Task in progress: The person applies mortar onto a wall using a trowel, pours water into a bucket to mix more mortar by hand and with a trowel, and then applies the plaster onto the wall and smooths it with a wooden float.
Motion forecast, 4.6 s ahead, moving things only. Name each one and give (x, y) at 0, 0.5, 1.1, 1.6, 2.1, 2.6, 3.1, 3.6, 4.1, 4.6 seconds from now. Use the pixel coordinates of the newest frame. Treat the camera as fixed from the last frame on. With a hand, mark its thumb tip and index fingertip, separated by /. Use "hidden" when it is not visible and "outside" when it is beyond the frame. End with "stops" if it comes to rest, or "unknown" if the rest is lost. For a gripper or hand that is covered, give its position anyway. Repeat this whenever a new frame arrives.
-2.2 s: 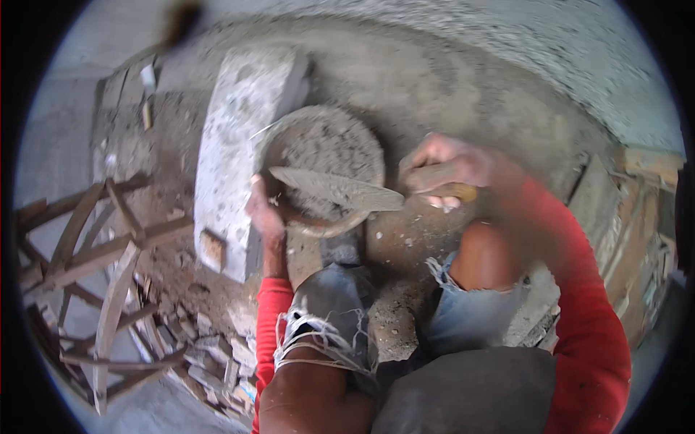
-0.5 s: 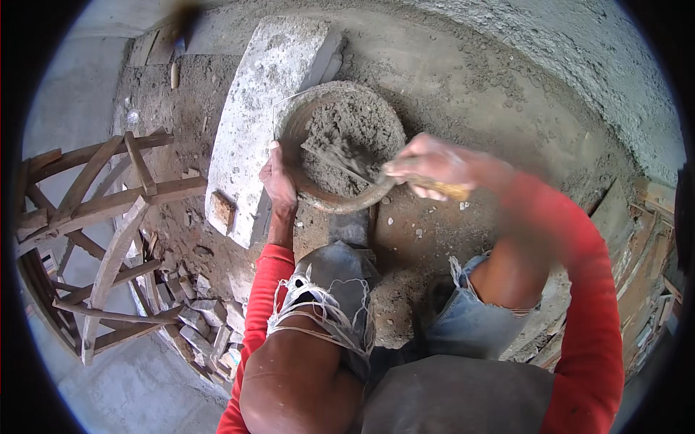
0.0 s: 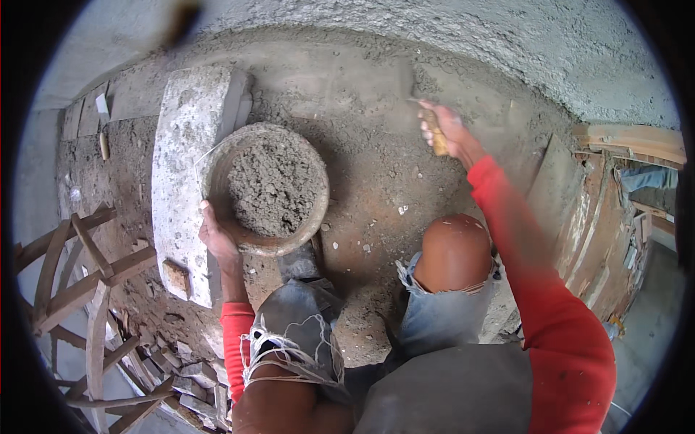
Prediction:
trowel with wooden handle: (415, 100) (451, 112) (400, 86) (377, 81) (349, 103) (446, 137) (468, 87) (372, 113) (287, 148) (385, 221)
left hand: (204, 203)/(216, 196) (200, 205)/(211, 199) (204, 205)/(217, 201) (204, 201)/(221, 218) (203, 203)/(218, 204) (201, 205)/(210, 201) (201, 204)/(211, 197) (209, 202)/(226, 225) (223, 205)/(227, 212) (227, 196)/(218, 206)
right hand: (416, 101)/(415, 116) (464, 112)/(470, 110) (420, 105)/(426, 82) (382, 79)/(391, 86) (363, 99)/(365, 110) (464, 145)/(466, 135) (482, 92)/(491, 86) (403, 128)/(402, 106) (347, 165)/(334, 143) (418, 294)/(421, 257)

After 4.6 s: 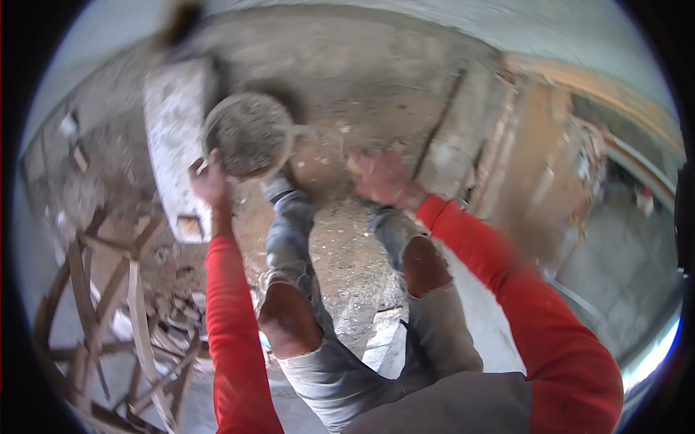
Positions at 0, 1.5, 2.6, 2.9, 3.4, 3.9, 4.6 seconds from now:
mortar bucket: (249, 136) hidden (591, 139) (595, 157) (568, 161) (584, 149) (609, 131)
trowel with wooden handle: (331, 141) (530, 305) (554, 271) (581, 239) (614, 182) (620, 178) hidden
left hand: (220, 150)/(213, 160) (342, 288)/(303, 281) (597, 128)/(601, 115) (599, 162)/(599, 163) (568, 192)/(567, 198) (587, 170)/(586, 174) (613, 140)/(612, 147)
right hand: (361, 183)/(359, 160) (526, 307)/(528, 302) (551, 276)/(550, 276) (589, 243)/(588, 242) (614, 204)/(612, 199) (622, 183)/(622, 184) unknown

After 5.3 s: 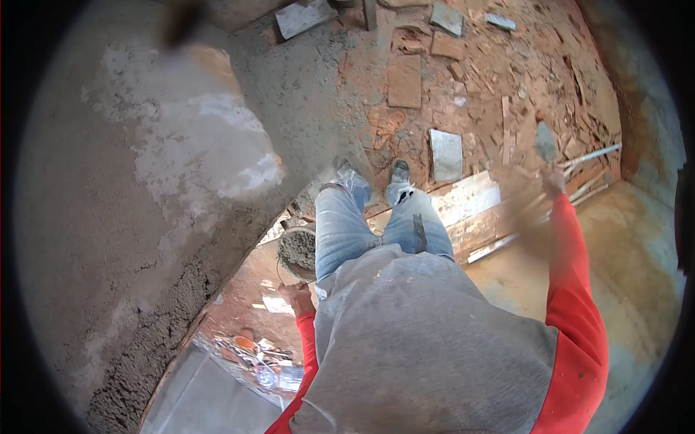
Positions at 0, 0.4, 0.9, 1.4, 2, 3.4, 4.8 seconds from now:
mortar bucket: (299, 251) (313, 235) (326, 210) (324, 105) (319, 72) stops
trowel with wooden handle: (547, 152) (539, 126) (525, 93) (381, 47) (371, 72) (385, 64) (380, 85)
water bucket: outside outside outside outside outside outside (310, 87)
left hand: (301, 283)/(294, 287) (318, 256)/(307, 259) (312, 220)/(319, 227) (306, 114)/(313, 119) (303, 57)/(300, 61) (334, 5)/(332, 6) (317, 116)/(308, 124)
right hand: (541, 173)/(544, 175) (549, 181)/(551, 187) (535, 105)/(538, 104) (390, 54)/(395, 53) (383, 81)/(386, 78) (395, 72)/(398, 68) (390, 91)/(392, 87)

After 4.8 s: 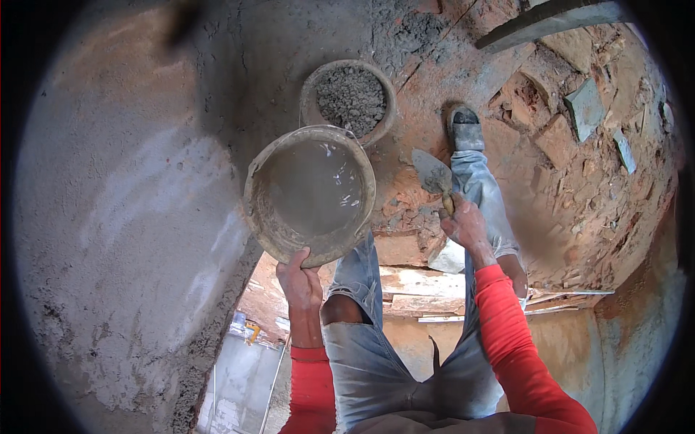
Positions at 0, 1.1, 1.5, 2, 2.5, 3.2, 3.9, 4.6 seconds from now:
mortar bucket: (349, 101) (349, 101) (349, 101) (349, 101) (349, 101) (359, 95) (366, 103) (360, 105)
trowel with wooden handle: (440, 184) (429, 186) (432, 182) (444, 179) (457, 187) (358, 122) (376, 117) (378, 117)
water bucket: (309, 195) (309, 178) (327, 170) (431, 65) (448, 39) (432, 45) stops
left hand: (306, 250)/(292, 235) (299, 237)/(283, 221) (313, 230)/(297, 215) (403, 124)/(389, 111) (437, 63)/(428, 64) (310, 118)/(322, 121) (324, 119)/(334, 119) (328, 132)/(338, 134)
right hand: (445, 215)/(453, 200) (432, 219)/(444, 204) (435, 219)/(444, 200) (443, 214)/(456, 196) (456, 213)/(464, 195) (375, 128)/(369, 115) (389, 124)/(390, 120) (391, 126)/(384, 122)

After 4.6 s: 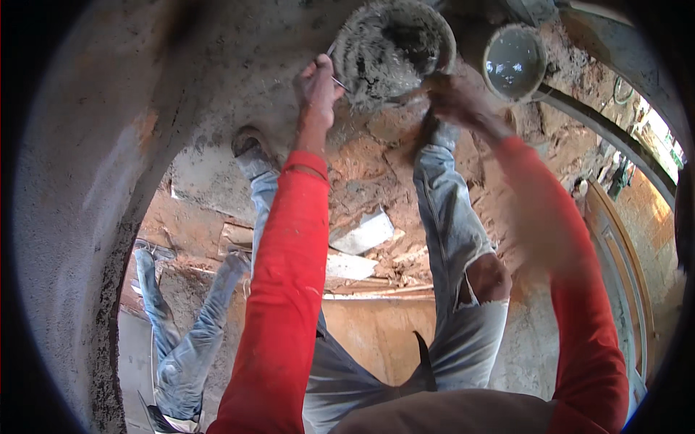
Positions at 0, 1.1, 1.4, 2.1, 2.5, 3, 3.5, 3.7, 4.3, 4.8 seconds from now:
mortar bucket: (393, 51) (391, 52) (389, 57) (400, 69) (405, 57) (403, 56) (410, 62) (406, 60) (394, 52) (399, 50)
trowel with wooden handle: (421, 78) (428, 58) (440, 71) (397, 82) (438, 68) (454, 47) (416, 68) (449, 68) (382, 88) (396, 78)
left hand: (327, 56)/(333, 65) (323, 53)/(329, 62) (314, 62)/(329, 79) (331, 43)/(326, 49) (330, 41)/(325, 49) (332, 49)/(335, 57) (344, 59)/(342, 65) (331, 57)/(336, 67) (319, 55)/(316, 63) (327, 30)/(331, 43)
right hand: (434, 98)/(424, 88) (444, 79)/(440, 60) (451, 102)/(442, 87) (406, 99)/(401, 89) (437, 91)/(428, 83) (440, 75)/(442, 59) (427, 85)/(429, 82) (448, 100)/(447, 89) (379, 95)/(375, 98) (395, 97)/(401, 90)

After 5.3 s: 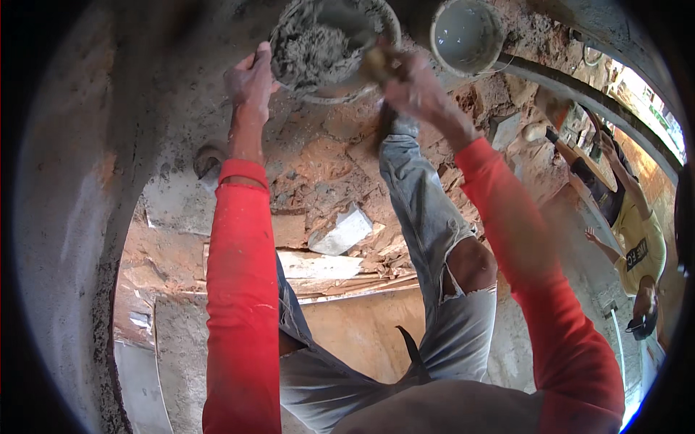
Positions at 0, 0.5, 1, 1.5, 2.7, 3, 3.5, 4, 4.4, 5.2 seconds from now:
mortar bucket: (335, 46) (336, 46) (313, 43) (326, 39) stops
trowel with wooden handle: (367, 52) (347, 72) (383, 67) (383, 67) (383, 67) (366, 66) (386, 25) (486, 17) (474, 26) (356, 81)
left hand: (265, 43)/(267, 54) (269, 35)/(272, 49) (245, 38)/(235, 51) (310, 29)/(322, 33) (352, 14)/(347, 20) (239, 48)/(237, 51) (257, 91)/(245, 90) (279, 160)/(272, 149) (294, 198)/(291, 192) (278, 189)/(282, 179)
right hand: (348, 74)/(356, 76) (350, 92)/(354, 88) (468, 26)/(454, 28) (369, 72)/(344, 55) (321, 46)/(324, 26) (380, 79)/(390, 64) (368, 64)/(376, 65) (452, 37)/(453, 35) (444, 26)/(445, 15) (352, 125)/(355, 114)

